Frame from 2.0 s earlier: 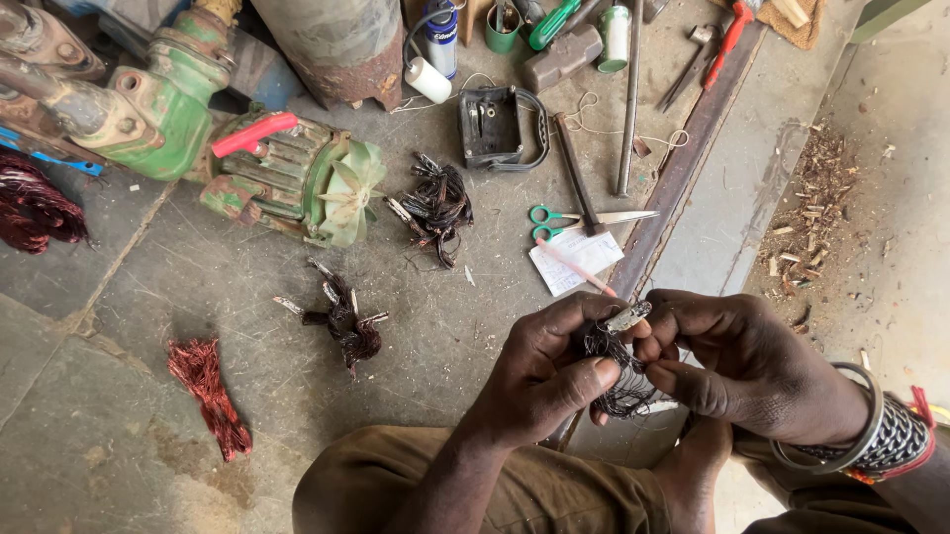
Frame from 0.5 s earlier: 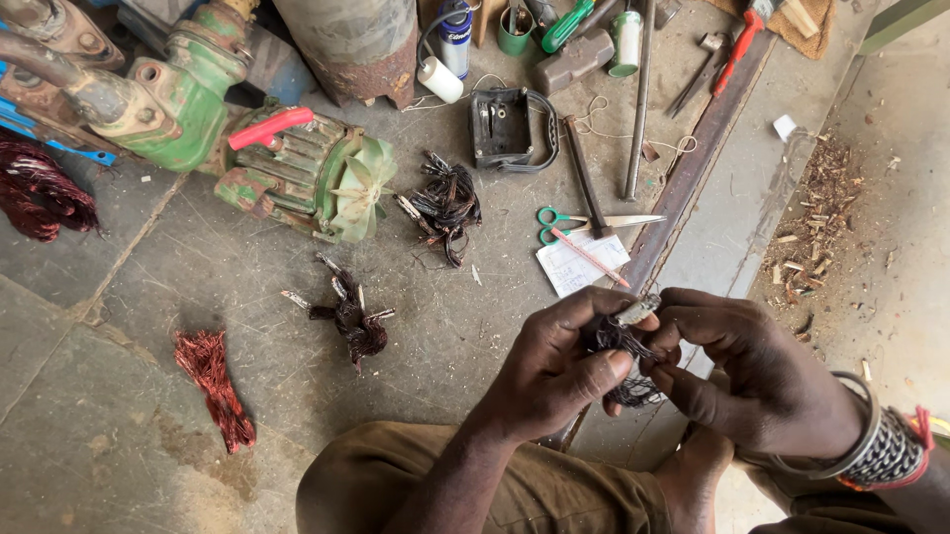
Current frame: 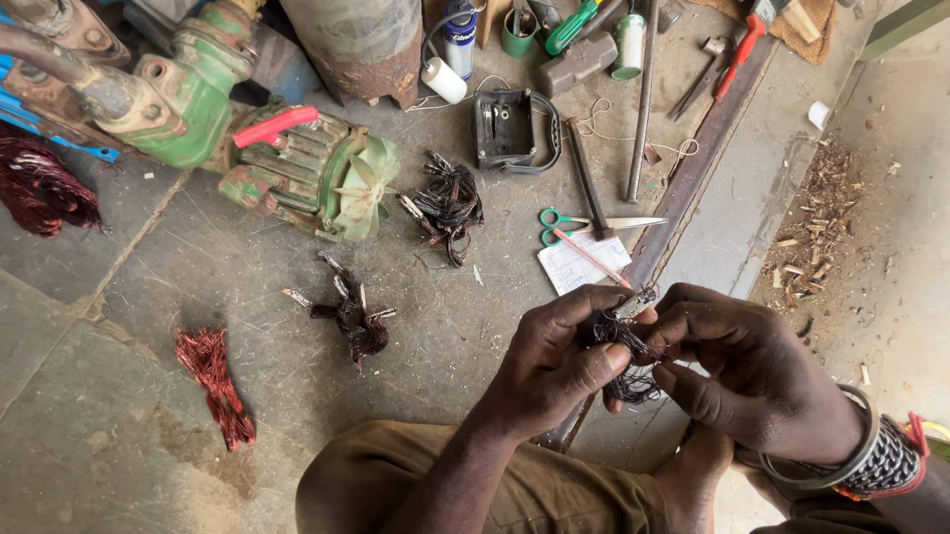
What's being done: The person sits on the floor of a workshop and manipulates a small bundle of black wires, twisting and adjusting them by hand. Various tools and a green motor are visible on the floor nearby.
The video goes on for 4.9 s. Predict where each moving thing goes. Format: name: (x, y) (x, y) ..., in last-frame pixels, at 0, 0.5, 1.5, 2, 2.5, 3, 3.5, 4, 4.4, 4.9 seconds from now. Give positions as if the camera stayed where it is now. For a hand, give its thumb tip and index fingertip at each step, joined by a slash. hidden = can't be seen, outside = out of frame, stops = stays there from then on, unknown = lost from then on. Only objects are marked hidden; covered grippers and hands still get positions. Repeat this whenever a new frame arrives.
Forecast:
black wire bundle with white sleeve: (625, 349) (626, 354) (623, 346) (635, 351) (635, 353) (644, 381) (618, 352) (631, 390) (620, 360) (621, 322)
left hand: (617, 350)/(641, 304) (624, 358)/(648, 316) (615, 352)/(631, 300) (617, 357)/(646, 299) (618, 358)/(647, 307) (615, 374)/(655, 332) (618, 355)/(635, 315) (616, 382)/(650, 354) (604, 362)/(634, 325) (610, 324)/(642, 296)
right hand: (665, 380)/(641, 365) (665, 394)/(631, 375) (654, 376)/(636, 362) (669, 376)/(645, 368) (670, 381)/(634, 376) (693, 402)/(635, 383) (667, 367)/(627, 362) (681, 449)/(672, 427) (655, 378)/(634, 365) (670, 355)/(646, 304)

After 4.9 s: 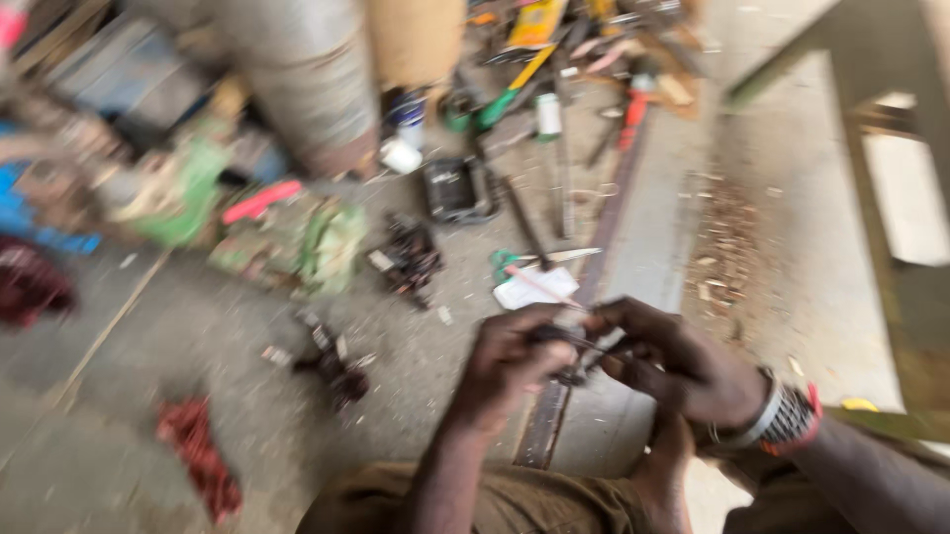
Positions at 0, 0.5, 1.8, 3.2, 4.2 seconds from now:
black wire bundle with white sleeve: (572, 349) (436, 286) hidden (527, 364) (516, 372)
small dark hammer: (527, 223) (527, 223) (527, 223) (526, 158) (524, 233)
pink pencil: (542, 286) (542, 286) (542, 286) (542, 286) (514, 243)
white handwritten paper note: (536, 289) (536, 289) (536, 289) (514, 261) (521, 274)
left hand: (563, 352)/(583, 323) (423, 273)/(427, 255) (369, 419)/(370, 406) (527, 381)/(529, 362) (526, 381)/(522, 370)
right hand: (616, 369)/(588, 329) (861, 188)/(845, 168) (539, 122)/(539, 109) (505, 276)/(492, 260) (536, 316)/(518, 288)

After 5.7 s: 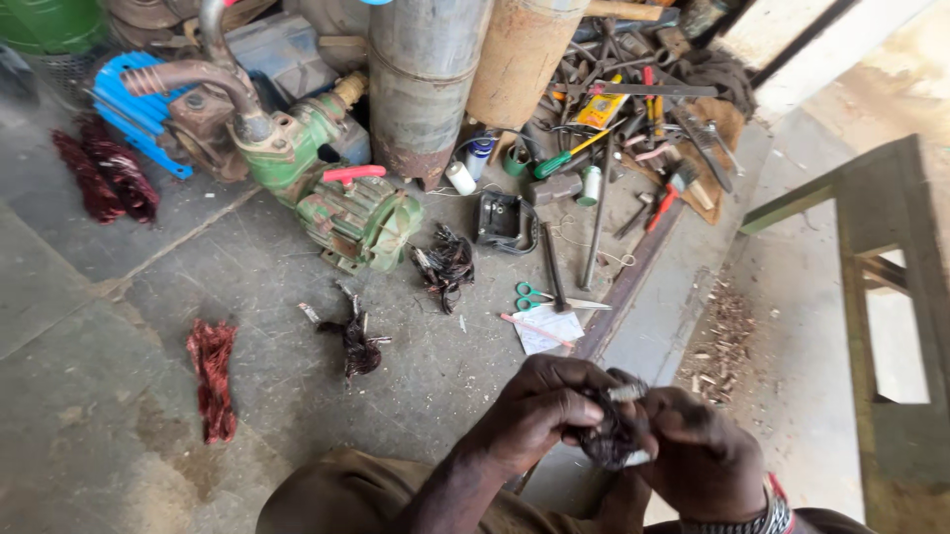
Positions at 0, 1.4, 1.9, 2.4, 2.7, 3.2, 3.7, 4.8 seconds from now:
black wire bundle with white sleeve: (612, 427) (595, 402) (599, 391) (593, 387) (594, 397) (598, 409) (599, 389) (595, 379)
left hand: (596, 412)/(624, 407) (580, 387)/(609, 354) (581, 375)/(609, 342) (582, 378)/(605, 340) (592, 390)/(615, 355) (593, 394)/(621, 365) (588, 387)/(611, 349) (595, 396)/(595, 369)
right hand: (673, 414)/(641, 414) (636, 409)/(597, 377) (648, 377)/(619, 390) (631, 403)/(611, 379) (617, 421)/(586, 384) (622, 429)/(596, 350) (618, 414)/(599, 393) (623, 386)/(605, 377)

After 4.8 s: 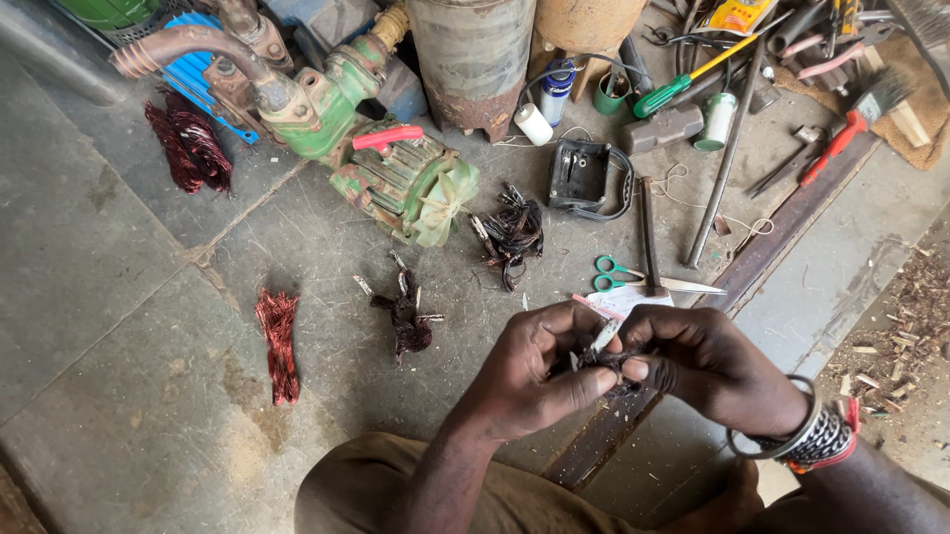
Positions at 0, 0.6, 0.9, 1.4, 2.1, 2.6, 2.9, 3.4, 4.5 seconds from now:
black wire bundle with white sleeve: (606, 362) (620, 360) (618, 357) (612, 353) (623, 371) (614, 355) (625, 367) stops
left hand: (607, 378)/(607, 351) (618, 372)/(622, 336) (609, 365)/(619, 326) (600, 351)/(615, 319) (600, 358)/(620, 329) (597, 348)/(615, 318) (602, 354)/(623, 322) (601, 349)/(622, 321) (602, 359)/(624, 318)
right hand: (634, 370)/(615, 361) (630, 386)/(603, 366) (628, 380)/(597, 359) (639, 375)/(619, 364) (659, 376)/(601, 351) (636, 373)/(604, 371) (649, 376)/(598, 367) (635, 377)/(602, 369) (644, 387)/(618, 373)

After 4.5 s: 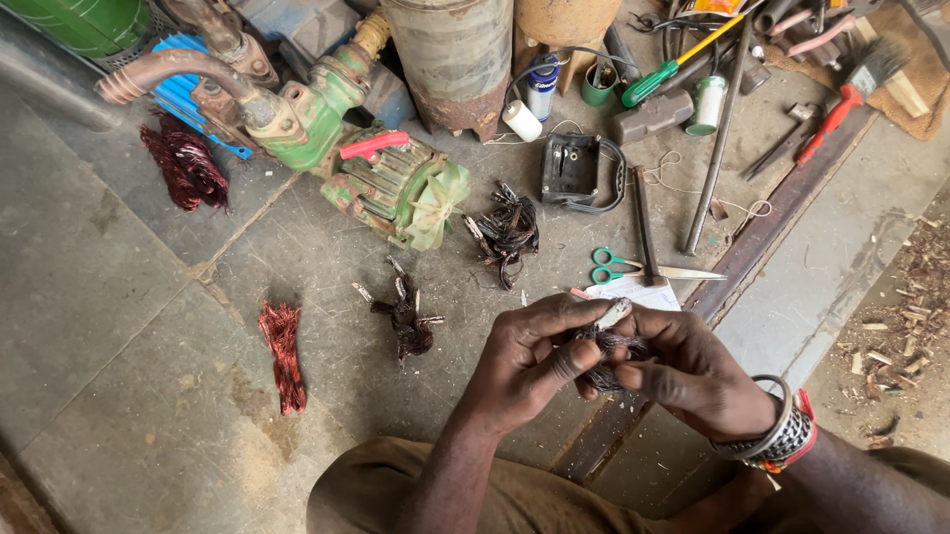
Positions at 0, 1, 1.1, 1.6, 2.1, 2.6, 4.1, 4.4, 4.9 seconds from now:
right hand: (633, 375)/(609, 363) (633, 368)/(607, 360) (627, 361)/(600, 358) (645, 368)/(586, 356) (621, 359)/(593, 344) (636, 365)/(598, 349) (626, 362)/(600, 354) (619, 360)/(595, 346) (638, 356)/(602, 344)

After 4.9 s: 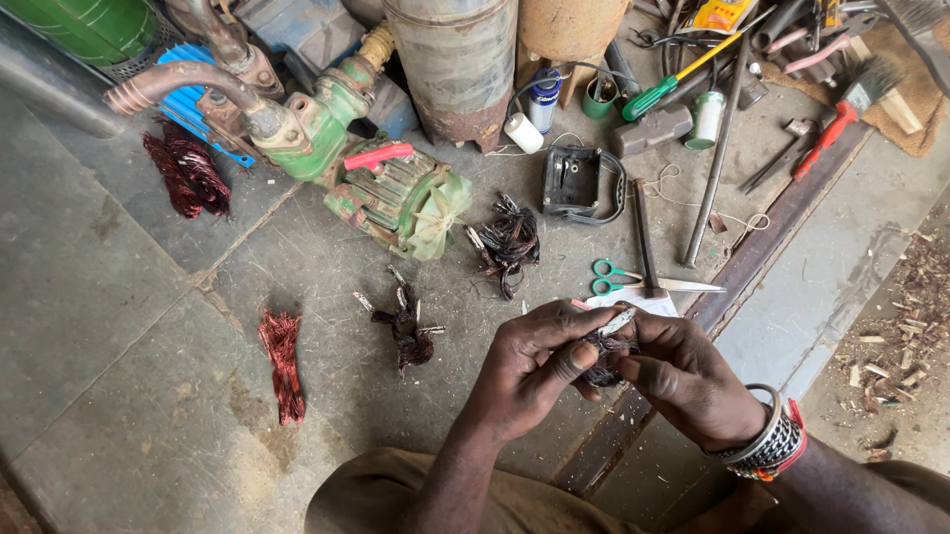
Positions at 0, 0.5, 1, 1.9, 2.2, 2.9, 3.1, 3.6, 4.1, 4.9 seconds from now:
left hand: (588, 350)/(611, 310) (581, 346)/(605, 308) (580, 346)/(607, 316) (590, 348)/(610, 319) (584, 344)/(608, 318) (586, 345)/(608, 317) (585, 341)/(607, 314) (583, 338)/(605, 314) (575, 334)/(596, 313) (594, 371)/(594, 325)
right hand: (638, 369)/(603, 357) (627, 364)/(593, 357) (638, 372)/(596, 358) (612, 370)/(588, 356) (625, 375)/(601, 364) (617, 373)/(595, 358) (618, 374)/(600, 362) (626, 365)/(597, 357) (621, 370)/(601, 362) (626, 389)/(608, 359)

